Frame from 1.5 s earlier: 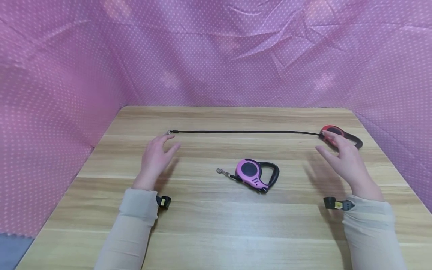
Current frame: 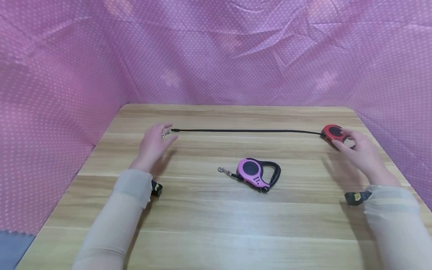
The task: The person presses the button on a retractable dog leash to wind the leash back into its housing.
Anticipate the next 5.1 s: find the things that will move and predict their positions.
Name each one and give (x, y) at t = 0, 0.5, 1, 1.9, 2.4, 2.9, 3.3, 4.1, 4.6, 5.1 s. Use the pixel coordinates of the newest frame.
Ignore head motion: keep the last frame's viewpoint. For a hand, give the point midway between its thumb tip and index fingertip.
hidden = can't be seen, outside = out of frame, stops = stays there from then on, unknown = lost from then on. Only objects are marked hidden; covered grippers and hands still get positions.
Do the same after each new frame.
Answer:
left hand: (172, 130) (172, 126) (173, 124) (170, 131) (169, 134) (167, 134) stops
right hand: (333, 136) (336, 137) (337, 140) (336, 147) (336, 146) (333, 148) (330, 150) (332, 148) stops

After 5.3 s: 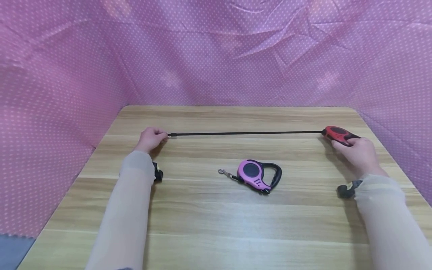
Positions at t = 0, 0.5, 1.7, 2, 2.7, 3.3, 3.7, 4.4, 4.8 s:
red retractable dog leash: (337, 134) (335, 132) (335, 125) (334, 125) (332, 127) (328, 128) (326, 128) (322, 128) (321, 128)
left hand: (164, 136) (165, 136) (162, 127) (162, 125) (162, 125) (164, 127) stops
right hand: (334, 147) (332, 143) (333, 142) (331, 141) (328, 142) (328, 145) (326, 145) stops

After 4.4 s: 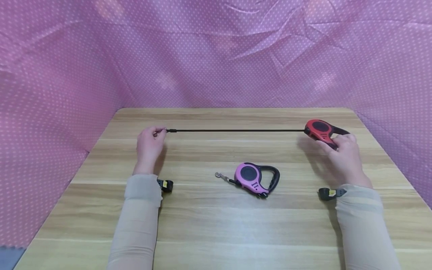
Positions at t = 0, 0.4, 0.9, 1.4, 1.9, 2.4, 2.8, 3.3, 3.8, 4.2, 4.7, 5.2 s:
red retractable dog leash: (320, 130) (320, 130) (318, 130) (318, 130) (316, 130) (315, 131) (315, 131) (313, 131) (312, 132) (311, 131) stops
left hand: (162, 129) (162, 130) (163, 130) (164, 130) (166, 130) (167, 131) (168, 131) (169, 130) (171, 131) (172, 131) stops
right hand: (322, 147) (321, 147) (321, 147) (319, 147) (317, 147) (316, 147) (315, 147) (314, 147) (312, 147) (314, 148) (310, 147) (310, 143)

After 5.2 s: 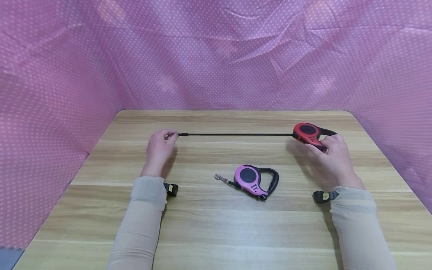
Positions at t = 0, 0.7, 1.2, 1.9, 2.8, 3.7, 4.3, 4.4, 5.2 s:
red retractable dog leash: (308, 133) (304, 138) (303, 137) (302, 135) (300, 137) (299, 137) (298, 137) stops
right hand: (308, 148) (306, 154) (305, 153) (305, 151) (302, 152) (300, 153) stops

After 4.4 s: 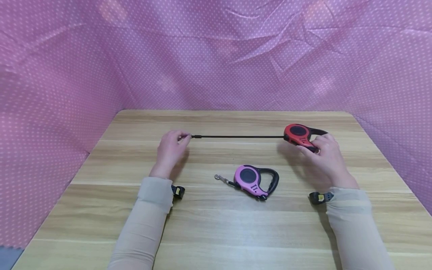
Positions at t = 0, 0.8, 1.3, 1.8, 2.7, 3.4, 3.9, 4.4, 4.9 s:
red retractable dog leash: (299, 134) (297, 134) (295, 134) (293, 134) (291, 135) (289, 136) stops
left hand: (187, 135) (189, 135) (190, 135) (191, 136) (192, 136) (194, 137) (196, 138) stops
right hand: (301, 151) (300, 151) (298, 151) (297, 152) (295, 152) (293, 152) stops

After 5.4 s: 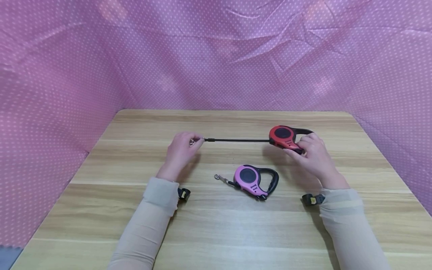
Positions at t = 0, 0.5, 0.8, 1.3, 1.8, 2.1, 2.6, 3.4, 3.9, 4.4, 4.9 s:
red retractable dog leash: (284, 137) (281, 137) (280, 138) (278, 139) (277, 140) (276, 140) (275, 141) (273, 141) (270, 141) (268, 142) (267, 142)
left hand: (200, 139) (202, 140) (203, 140) (204, 142) (206, 142) (207, 142) (208, 143) (212, 145) (215, 147) (218, 148) (220, 149)
right hand: (287, 153) (285, 154) (284, 154) (283, 155) (283, 156) (282, 156) (281, 157) (279, 157) (277, 158) (274, 159) (273, 159)

